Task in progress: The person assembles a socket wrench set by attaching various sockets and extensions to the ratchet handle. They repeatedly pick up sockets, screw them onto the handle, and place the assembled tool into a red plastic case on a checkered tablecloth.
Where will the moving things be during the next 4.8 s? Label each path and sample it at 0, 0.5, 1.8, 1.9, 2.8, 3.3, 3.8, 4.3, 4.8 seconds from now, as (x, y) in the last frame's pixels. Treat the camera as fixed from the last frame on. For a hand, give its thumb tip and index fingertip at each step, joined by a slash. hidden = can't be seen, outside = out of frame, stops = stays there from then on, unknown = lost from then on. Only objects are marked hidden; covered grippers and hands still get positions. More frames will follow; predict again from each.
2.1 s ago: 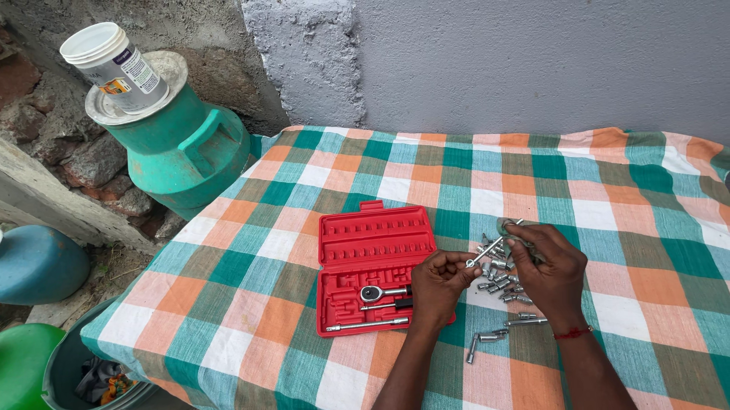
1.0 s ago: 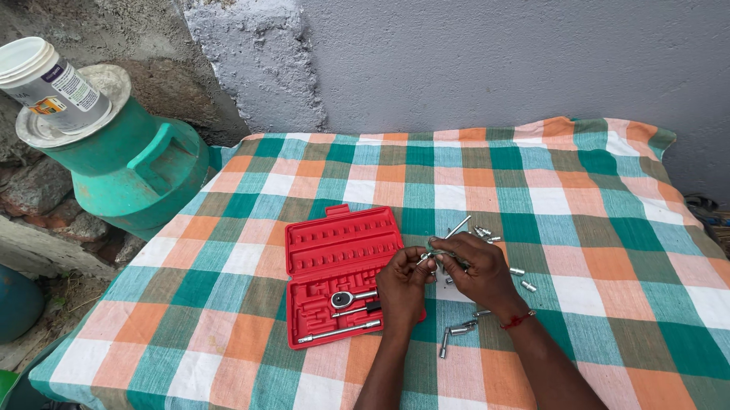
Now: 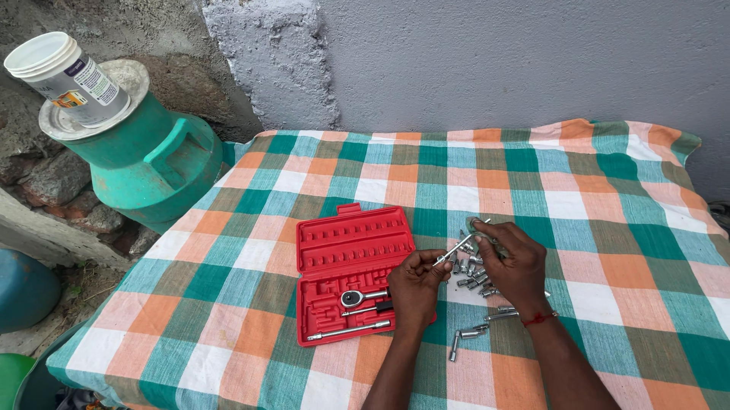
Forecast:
chrome sliding T-handle bar: (461, 244) (464, 243) (469, 251) (468, 253) (469, 258) (470, 249) (454, 242) (458, 247) (459, 251)
small green rag: (480, 231) (494, 223) (511, 237) (509, 237) (504, 244) (528, 228) (487, 237) (456, 252) (472, 234)
left hand: (449, 263)/(443, 253) (447, 262)/(446, 253) (453, 263)/(455, 256) (448, 268)/(458, 260) (460, 262)/(457, 268) (453, 259)/(457, 277) (433, 262)/(454, 260) (448, 265)/(454, 262) (445, 262)/(453, 274)
right hand: (474, 242)/(472, 225) (488, 231)/(486, 216) (498, 237)/(496, 229) (496, 239)/(494, 231) (487, 248)/(481, 245) (535, 219)/(519, 219) (501, 248)/(471, 233) (463, 252)/(457, 236) (484, 246)/(470, 232)

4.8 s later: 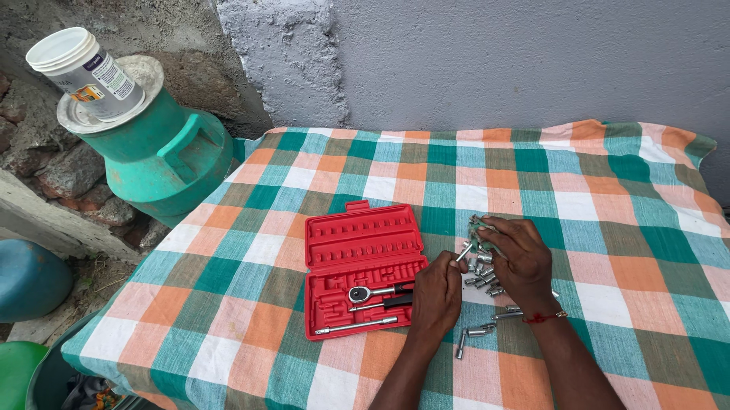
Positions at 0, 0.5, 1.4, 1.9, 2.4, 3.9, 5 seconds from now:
chrome sliding T-handle bar: (467, 249) (461, 256) (466, 260) (474, 250) (464, 252) (462, 250) (453, 263)
small green rag: (480, 232) (466, 255) (467, 261) (506, 241) (472, 252) (483, 248) (457, 249)
right hand: (492, 245)/(479, 230) (486, 256)/(465, 240) (475, 256)/(459, 245) (523, 244)/(500, 225) (488, 256)/(468, 237) (497, 254)/(476, 241) (464, 257)/(451, 233)

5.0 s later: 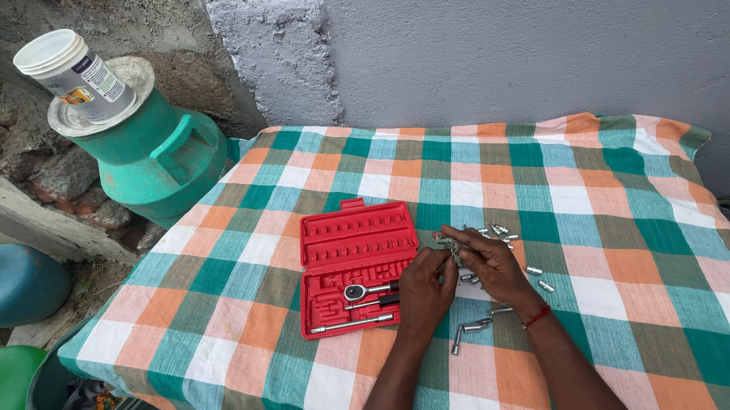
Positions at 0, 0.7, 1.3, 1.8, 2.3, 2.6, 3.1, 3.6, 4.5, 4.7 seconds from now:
small green rag: (449, 245) (466, 241) (458, 244) (461, 249) (466, 241) (469, 239) (457, 250) (462, 256) (470, 248) (464, 253)
right hand: (456, 253)/(442, 229) (474, 235)/(461, 235) (460, 246)/(454, 254) (452, 258)/(442, 247) (462, 245)/(448, 247) (467, 238)/(463, 232) (451, 257)/(438, 239) (464, 252)/(452, 252) (458, 249)/(453, 241) (460, 245)/(453, 243)

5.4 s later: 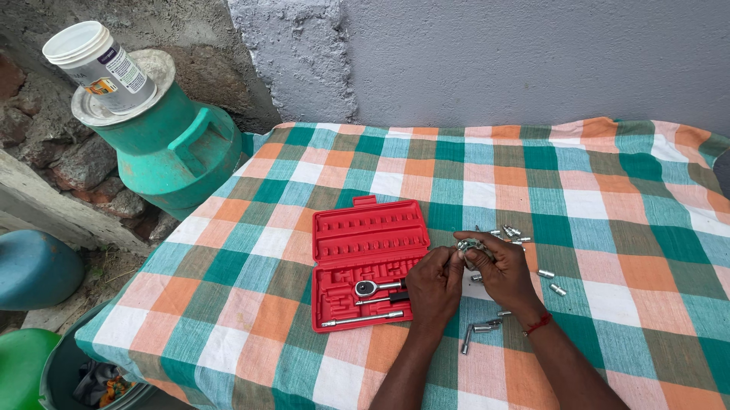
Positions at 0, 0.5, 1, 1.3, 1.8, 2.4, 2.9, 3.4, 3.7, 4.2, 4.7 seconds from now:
chrome sliding T-handle bar: (459, 253) (458, 250) (461, 249) (456, 251) (446, 275) (415, 295) (408, 303) stops
small green rag: (472, 246) (484, 247) (480, 243) (480, 246) (470, 270) (455, 288) (456, 298) (453, 297) (454, 299) (460, 290) (517, 242)
left hand: (463, 249)/(456, 264) (459, 246)/(459, 267) (460, 251)/(459, 266) (447, 263)/(454, 249) (438, 281)/(443, 273) (396, 301)/(407, 287) (394, 305)/(394, 299) (396, 309)/(394, 301) (395, 310)/(391, 306) (386, 305)/(387, 303) (407, 294)/(424, 282)
right hand: (463, 252)/(455, 235) (491, 234)/(484, 229) (467, 247)/(470, 254) (480, 237)/(476, 239) (449, 280)/(440, 265) (440, 301)/(438, 292) (441, 317)/(439, 307) (441, 314)/(437, 301) (439, 317)/(437, 306) (444, 302)/(441, 298) (510, 248)/(506, 242)

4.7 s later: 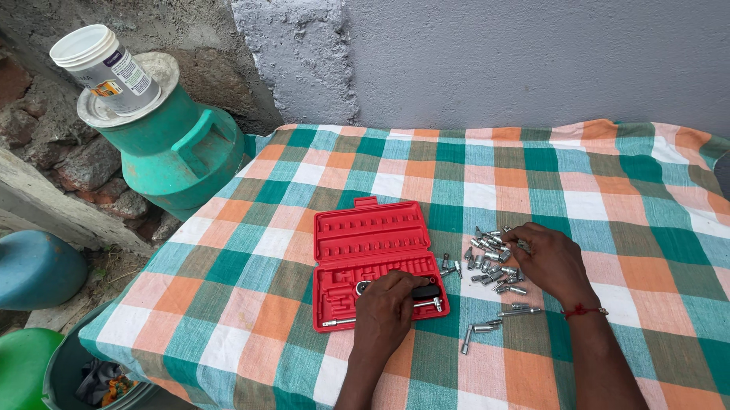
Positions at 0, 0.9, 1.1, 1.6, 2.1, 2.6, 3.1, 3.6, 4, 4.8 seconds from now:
small green rag: (516, 244) (527, 241) (531, 239) (481, 237) (468, 248) (468, 244) (474, 239) (474, 242) (461, 242) (469, 246)
short chrome extension bar: (519, 312) (523, 311) (504, 275) (474, 251) (468, 244) (468, 245) (469, 252) (466, 252) stops
left hand: (407, 293)/(423, 282) (516, 317)/(506, 312) (490, 287)/(486, 285) (471, 257)/(476, 242) (466, 255)/(471, 238) (465, 257)/(473, 240) (465, 255)/(474, 235) (461, 252)/(474, 234) (464, 251)/(464, 229) (452, 252)/(468, 225)
right hand: (509, 250)/(505, 243) (517, 249)/(515, 244) (535, 247)/(513, 225) (481, 244)/(479, 223) (474, 256)/(472, 240) (476, 254)/(474, 239) (480, 248)/(478, 235) (478, 250)/(475, 237) (472, 262)/(462, 248) (471, 257)/(467, 243)

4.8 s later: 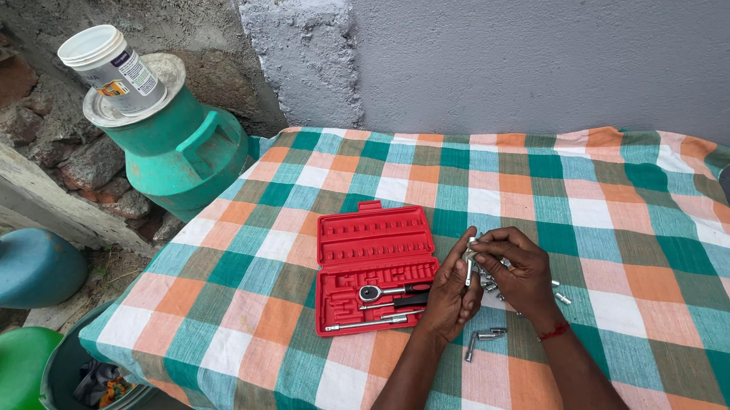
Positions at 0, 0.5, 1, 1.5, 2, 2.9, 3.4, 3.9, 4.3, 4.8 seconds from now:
small green rag: (474, 253) (476, 255) (480, 256) (483, 256) (494, 256) (483, 252) (475, 260) (489, 259) (494, 260) (494, 264)
left hand: (458, 258)/(473, 231) (456, 255)/(478, 238) (459, 257)/(474, 240) (475, 264)/(475, 241) (474, 267)/(476, 240) (464, 259)/(470, 236) (465, 259)/(466, 235) (476, 267)/(469, 235) (479, 270)/(475, 239) (481, 272)/(475, 240)
right hand: (476, 264)/(473, 250) (474, 270)/(471, 258) (473, 285)/(468, 273) (479, 263)/(476, 248) (482, 260)/(482, 247) (479, 259)/(475, 242) (472, 270)/(469, 254) (477, 261)/(474, 242) (479, 267)/(478, 253) (481, 271)/(476, 257)

